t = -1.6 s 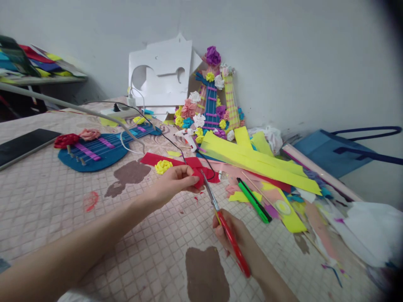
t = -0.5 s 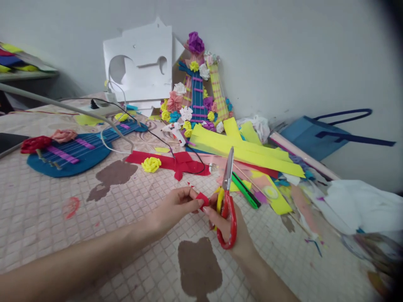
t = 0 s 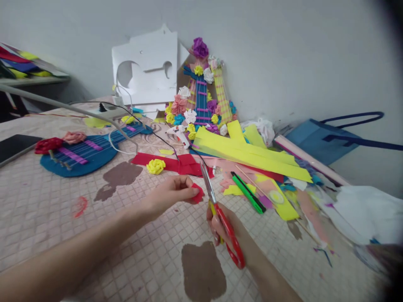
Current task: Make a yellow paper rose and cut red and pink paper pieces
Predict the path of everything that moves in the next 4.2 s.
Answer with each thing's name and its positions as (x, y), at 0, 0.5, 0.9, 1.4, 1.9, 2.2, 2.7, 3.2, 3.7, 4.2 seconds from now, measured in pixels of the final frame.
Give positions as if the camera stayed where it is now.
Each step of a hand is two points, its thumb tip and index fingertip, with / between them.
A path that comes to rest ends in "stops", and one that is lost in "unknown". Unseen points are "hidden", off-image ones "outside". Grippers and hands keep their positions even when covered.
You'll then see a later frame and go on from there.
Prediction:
red and yellow handled scissors: (217, 212) (217, 215) (218, 216) (218, 217) (217, 217) (218, 216) (230, 201) (229, 203) (212, 214) (211, 213)
small red paper petal: (196, 195) (189, 183) (189, 184) (187, 184) (187, 184) (187, 184) (203, 199) (203, 199) (188, 173) (187, 174)
left hand: (202, 191)/(194, 195) (193, 181)/(184, 183) (194, 182)/(184, 183) (193, 183)/(184, 183) (193, 182)/(183, 182) (193, 181)/(184, 182) (207, 196)/(200, 201) (208, 199)/(199, 200) (191, 175)/(183, 177) (193, 175)/(184, 178)
right hand: (209, 214)/(209, 221) (209, 223)/(211, 230) (210, 225)/(213, 232) (210, 225)/(215, 231) (208, 225)/(217, 232) (208, 225)/(218, 231) (208, 211)/(214, 206) (212, 208)/(214, 209) (200, 220)/(207, 228) (200, 222)/(207, 226)

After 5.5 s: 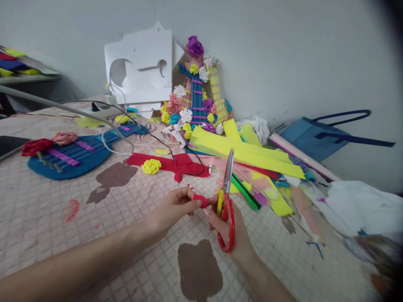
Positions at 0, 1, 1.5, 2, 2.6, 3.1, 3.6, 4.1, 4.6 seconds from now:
red and yellow handled scissors: (225, 200) (223, 200) (225, 200) (217, 205) (207, 212) (206, 212) (206, 211) (207, 212) (208, 214)
small red paper petal: (201, 201) (198, 213) (198, 201) (182, 173) stops
left hand: (205, 201)/(198, 204) (205, 204)/(200, 209) (202, 199)/(195, 204) (184, 170)/(177, 175) stops

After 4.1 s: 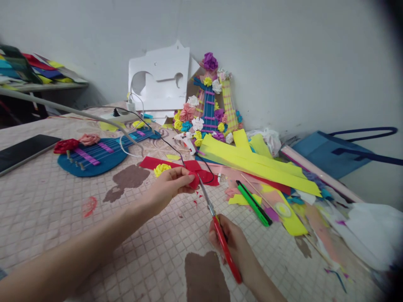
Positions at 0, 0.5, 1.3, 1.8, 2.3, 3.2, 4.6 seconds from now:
red and yellow handled scissors: (216, 221) (218, 224) (218, 223) (218, 222) (219, 224) (235, 210) (215, 222)
small red paper petal: (193, 180) (194, 181) (192, 184) (192, 183) (192, 183) (210, 209) (195, 181)
left hand: (197, 176)/(191, 180) (197, 179)/(190, 182) (197, 180)/(190, 183) (197, 180)/(190, 182) (195, 180)/(188, 181) (215, 205)/(208, 210) (198, 181)/(191, 185)
right hand: (204, 235)/(212, 234) (207, 233)/(212, 237) (206, 234)/(215, 236) (206, 234)/(215, 236) (209, 232)/(215, 239) (213, 217)/(219, 214) (205, 227)/(209, 235)

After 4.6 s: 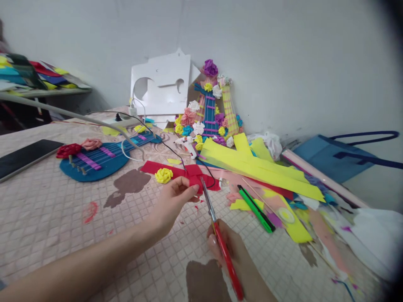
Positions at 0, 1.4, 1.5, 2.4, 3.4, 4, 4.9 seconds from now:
red and yellow handled scissors: (217, 228) (223, 222) (225, 220) (231, 217) (228, 210) stops
small red paper petal: (196, 186) (190, 179) (180, 171) (183, 175) (186, 188) (161, 196) (159, 194)
small red paper petal: (189, 188) (189, 188) (189, 188) (189, 188) (190, 188) (162, 197) (153, 198)
left hand: (200, 186)/(192, 190) (194, 178)/(187, 179) (183, 172)/(177, 172) (182, 182)/(186, 183) (189, 193)/(191, 186) (159, 200)/(163, 196) (154, 183)/(155, 185)
right hand: (207, 233)/(211, 242) (212, 227)/(219, 236) (215, 226)/(222, 234) (233, 223)/(236, 217) (242, 213)/(241, 209) (195, 204)/(193, 206) (195, 203)/(190, 200)

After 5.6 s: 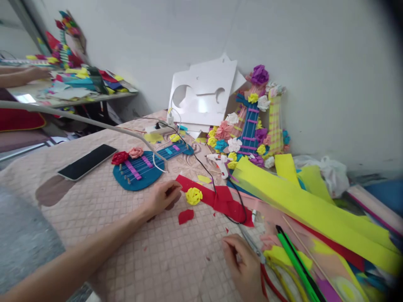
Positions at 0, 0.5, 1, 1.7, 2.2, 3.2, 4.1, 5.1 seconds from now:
small red paper petal: (188, 215) (188, 215) (188, 215) (188, 215) (188, 215) (187, 214) (189, 185) (179, 156)
blue paper guitar with roses: (148, 166) (148, 166) (149, 167) (140, 173) (125, 183) stops
white hot glue gun: (220, 163) (220, 163) (220, 163) (220, 163) (220, 163) (220, 163) (220, 163) (219, 155)
left hand: (179, 189)/(180, 190) (180, 176)/(185, 170) (178, 155)/(175, 145) (172, 161)/(173, 148) (161, 183)/(168, 162) (184, 218)/(181, 215) (189, 185)/(185, 188) (178, 155)/(181, 155)
right hand: (227, 247)/(221, 247) (222, 248)/(217, 248) (214, 251)/(210, 254) (201, 162)/(200, 162) (205, 167)/(203, 164) (207, 200)/(205, 198) (186, 189)/(190, 192) (217, 161)/(218, 163)

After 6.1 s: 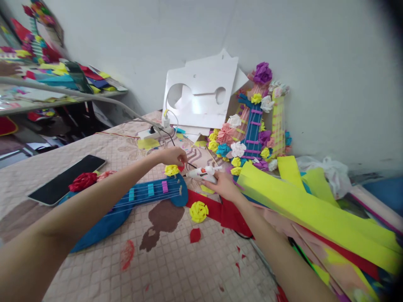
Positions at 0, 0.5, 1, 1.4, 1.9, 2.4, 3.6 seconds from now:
white hot glue gun: (205, 174) (200, 173) (205, 175) (210, 177) (212, 179) stops
left hand: (182, 166)/(186, 165) (181, 166)/(183, 166) (182, 169)/(185, 170) (184, 170)/(187, 172) (183, 171)/(185, 172) (182, 173)/(184, 173) (180, 175)/(182, 173)
right hand: (204, 182)/(203, 177) (199, 181)/(198, 172) (202, 182)/(202, 174) (210, 185)/(208, 177) (212, 187)/(211, 178) (213, 187)/(211, 180) (212, 188)/(210, 182)

